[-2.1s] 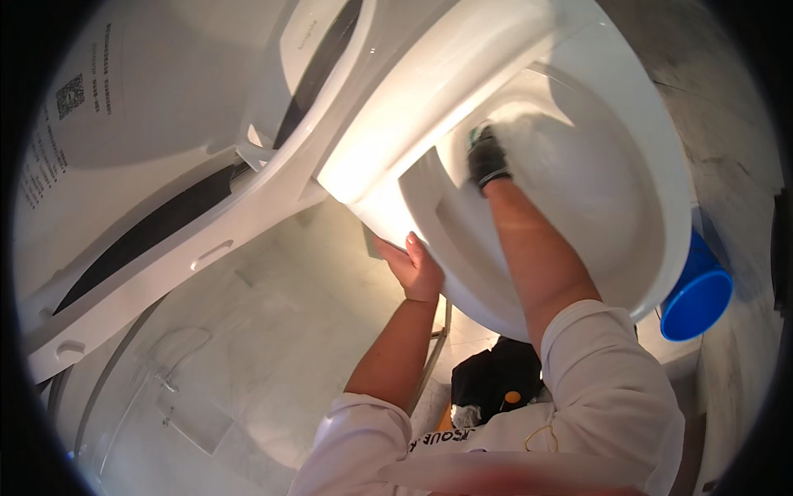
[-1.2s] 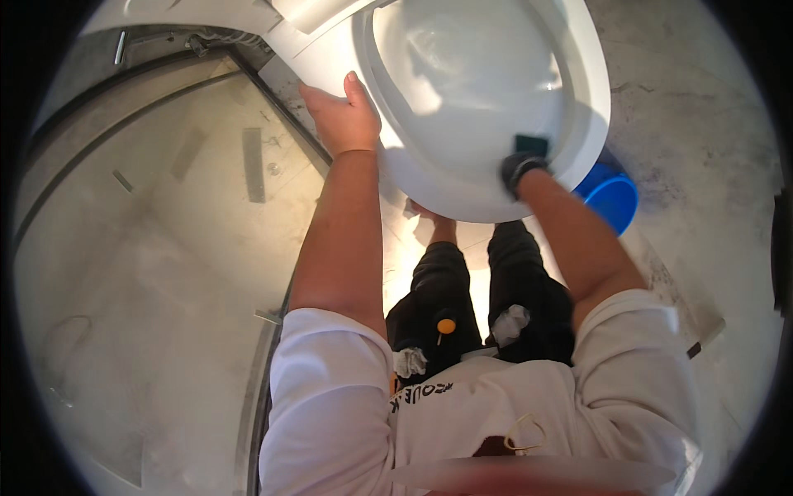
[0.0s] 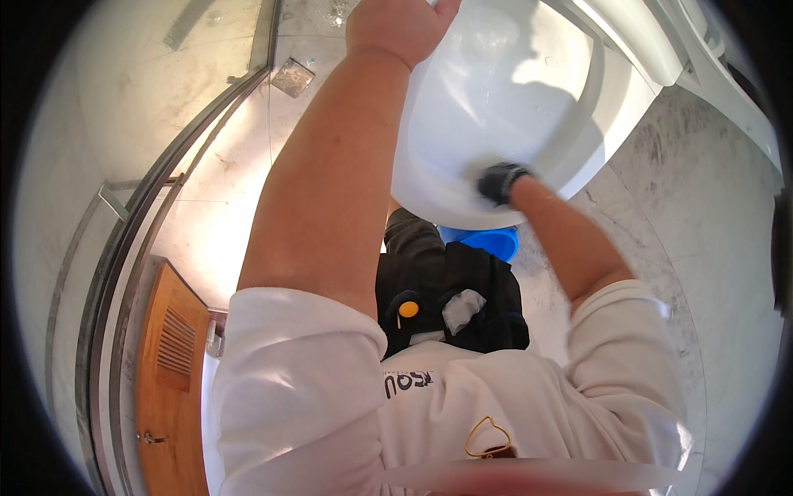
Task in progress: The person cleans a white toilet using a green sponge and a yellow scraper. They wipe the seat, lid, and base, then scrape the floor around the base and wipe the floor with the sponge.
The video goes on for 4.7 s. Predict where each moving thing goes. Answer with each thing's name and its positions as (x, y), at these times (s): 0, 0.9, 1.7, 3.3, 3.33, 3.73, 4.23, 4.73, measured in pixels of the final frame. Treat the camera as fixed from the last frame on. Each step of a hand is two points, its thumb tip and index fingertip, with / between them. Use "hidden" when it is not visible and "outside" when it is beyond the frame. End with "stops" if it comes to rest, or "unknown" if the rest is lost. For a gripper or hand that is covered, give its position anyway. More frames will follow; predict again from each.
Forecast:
green scouring sponge: (486, 181) (416, 144) (420, 26) (578, 113) (586, 102) (602, 71) (633, 96) (654, 66)
right hand: (477, 185)/(478, 181) (407, 146)/(414, 157) (409, 47)/(403, 46) (557, 153)/(572, 125) (565, 142)/(579, 114) (609, 90)/(605, 69) (636, 106)/(639, 94) (639, 82)/(639, 64)

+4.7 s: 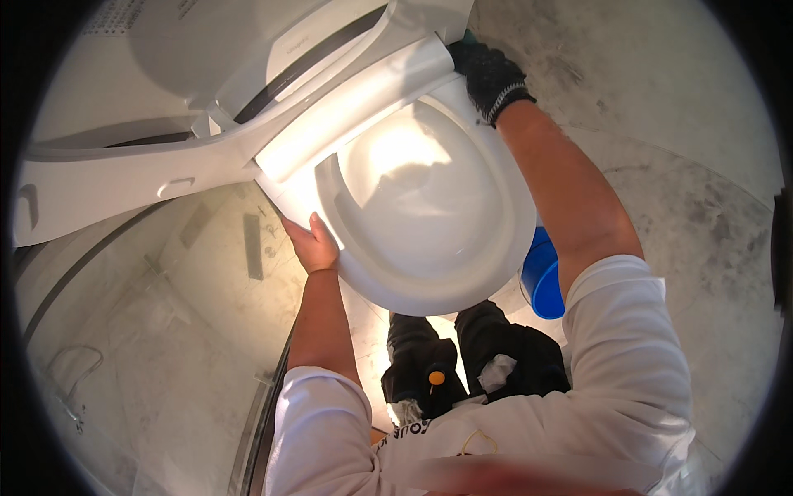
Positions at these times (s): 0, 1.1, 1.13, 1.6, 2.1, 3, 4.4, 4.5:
green scouring sponge: (466, 42) (357, 135) (346, 144) (291, 167) (310, 176) (284, 156) (593, 213) (595, 205)
white toilet seat: (242, 124) (242, 124) (242, 124) (242, 124) (242, 124) (242, 124) (428, 263) (428, 253)
right hand: (476, 72)/(462, 57) (349, 156)/(350, 142) (340, 165)/(341, 151) (288, 193)/(292, 178) (298, 190)/(303, 183) (279, 180)/(282, 157) (587, 230)/(599, 200) (595, 224)/(602, 196)

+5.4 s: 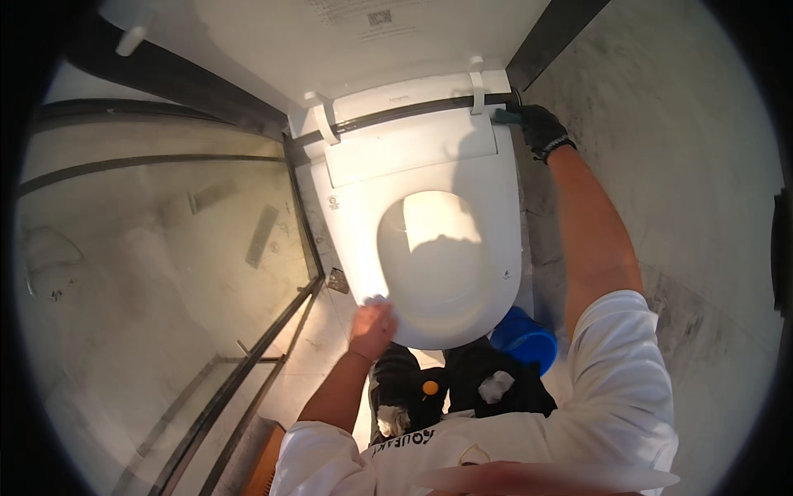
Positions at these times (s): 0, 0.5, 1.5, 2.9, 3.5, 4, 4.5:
green scouring sponge: (506, 117) (508, 129) (501, 118) (510, 123) (510, 120) (469, 133) (422, 151)
left hand: (389, 319)/(386, 301) (334, 219)/(308, 221) (341, 217)/(316, 217) (337, 218)/(313, 218) (335, 219)/(312, 220) (349, 214)/(322, 216) (355, 219)/(327, 212)
right hand: (506, 119)/(507, 114) (505, 131)/(510, 131) (499, 116)/(504, 117) (515, 128)/(510, 127) (512, 124)/(505, 123) (508, 131)/(506, 127) (415, 153)/(415, 154)

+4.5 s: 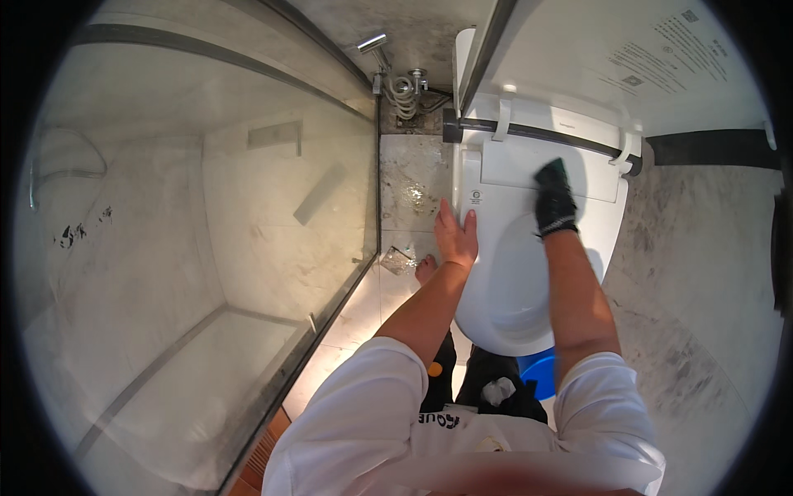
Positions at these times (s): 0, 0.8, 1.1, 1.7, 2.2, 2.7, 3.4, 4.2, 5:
green scouring sponge: (551, 174) (410, 215) (432, 162) (470, 151) (466, 151) (463, 150) (448, 153) (464, 155) (452, 218)
left hand: (469, 213)/(439, 197) (402, 209)/(411, 202) (419, 177)/(419, 157) (451, 164)/(467, 146) (455, 153)/(458, 147) (451, 154)/(456, 147) (435, 154)/(445, 143) (446, 160)/(457, 149) (439, 209)/(450, 189)
right hand: (546, 173)/(543, 173) (410, 210)/(413, 194) (447, 226)/(460, 199) (449, 257)/(455, 225) stops

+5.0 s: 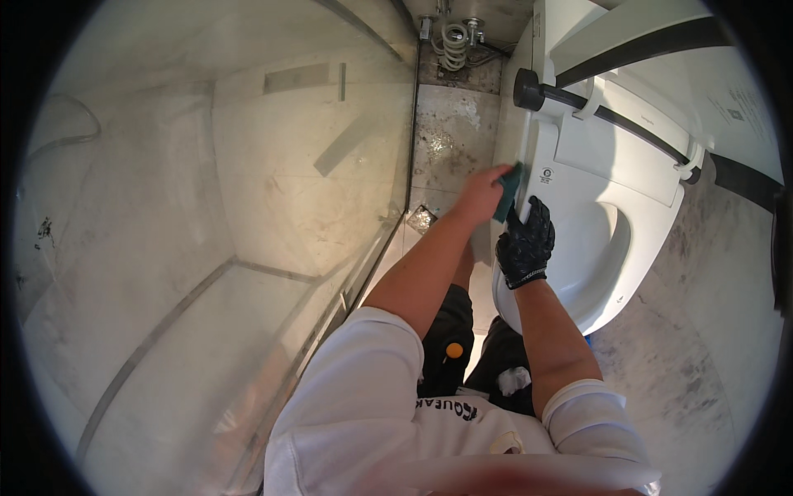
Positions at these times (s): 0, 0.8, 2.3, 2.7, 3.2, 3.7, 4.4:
green scouring sponge: (508, 191) (550, 126) (544, 134) (512, 163) (548, 120) (539, 113) (543, 109)
left hand: (495, 179)/(509, 158) (540, 137)/(544, 118) (529, 140)/(543, 128) (517, 186)/(535, 171) (545, 133)/(547, 115) (528, 115)/(533, 102) (531, 126)/(524, 115)

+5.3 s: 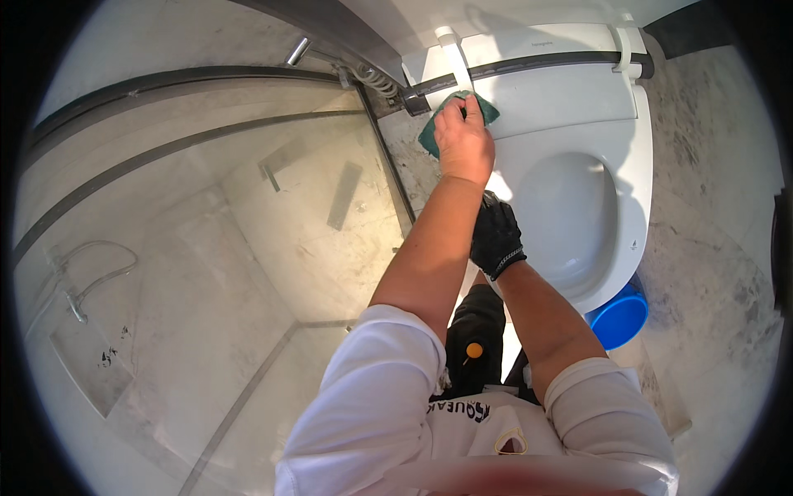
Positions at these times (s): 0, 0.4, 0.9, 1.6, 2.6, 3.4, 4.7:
green scouring sponge: (456, 120) (443, 123) (442, 58) hidden (478, 125) hidden (584, 61)
left hand: (477, 132)/(475, 100) (468, 127)/(458, 102) (464, 70)/(430, 53) unknown
right hand: (472, 226)/(466, 205) (469, 230)/(460, 198) (472, 223)/(466, 205) (463, 229)/(455, 209) (614, 189)/(614, 160) (612, 191)/(612, 163) (566, 93)/(572, 59)

